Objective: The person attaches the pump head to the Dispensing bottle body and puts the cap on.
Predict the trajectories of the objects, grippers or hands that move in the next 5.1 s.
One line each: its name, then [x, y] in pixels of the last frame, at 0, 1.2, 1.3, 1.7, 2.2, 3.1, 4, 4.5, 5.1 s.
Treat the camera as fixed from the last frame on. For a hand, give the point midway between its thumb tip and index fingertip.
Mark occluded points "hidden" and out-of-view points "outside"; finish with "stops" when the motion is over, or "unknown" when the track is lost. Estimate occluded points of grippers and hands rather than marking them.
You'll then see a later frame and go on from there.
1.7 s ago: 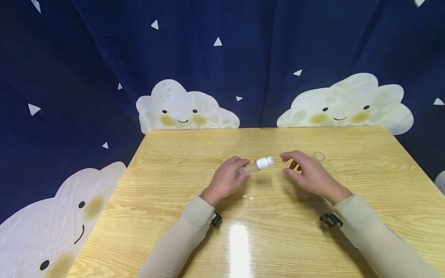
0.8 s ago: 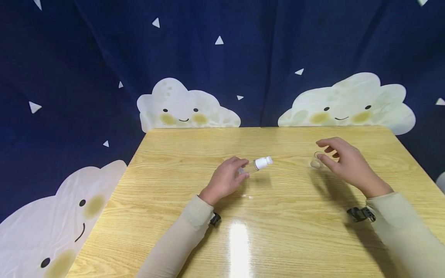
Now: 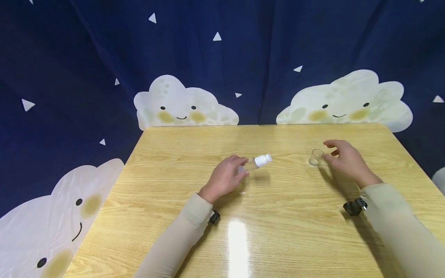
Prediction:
clear plastic cap: [316, 157] [316, 157] [315, 157] [315, 157] [315, 157] [311, 158] [299, 160] [291, 160] [280, 163]
right hand: [324, 148] [315, 157] [316, 158] [315, 157] [315, 158] [312, 156] [299, 158] [292, 159] [281, 163]

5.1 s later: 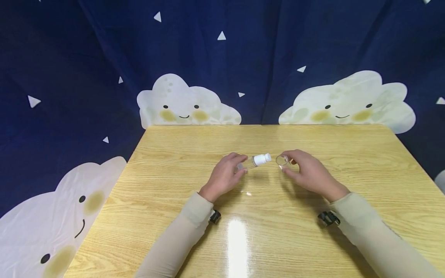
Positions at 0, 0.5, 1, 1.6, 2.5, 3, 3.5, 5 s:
clear plastic cap: [283, 162] [280, 162] [279, 162] [282, 160] [281, 158] [279, 158] [276, 160] [269, 164]
right hand: [284, 162] [280, 163] [282, 163] [283, 160] [284, 157] [282, 157] [280, 158] [271, 162]

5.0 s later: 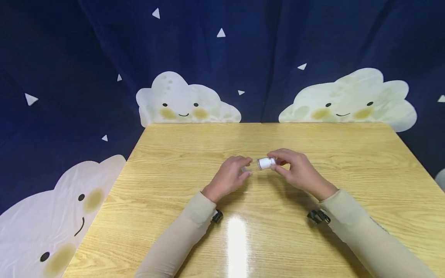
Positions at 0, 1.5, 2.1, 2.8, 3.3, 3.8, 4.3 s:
clear bottle with white pump head: [256, 164] [249, 158] [239, 153] [236, 152] [224, 149] [209, 147] [205, 146]
clear plastic cap: [268, 163] [257, 153] [247, 147] [239, 146] [224, 143] [208, 140] [202, 138]
left hand: [254, 167] [251, 161] [243, 155] [241, 155] [228, 150] [213, 148] [210, 146]
right hand: [271, 161] [277, 159] [279, 159] [280, 161] [279, 161] stops

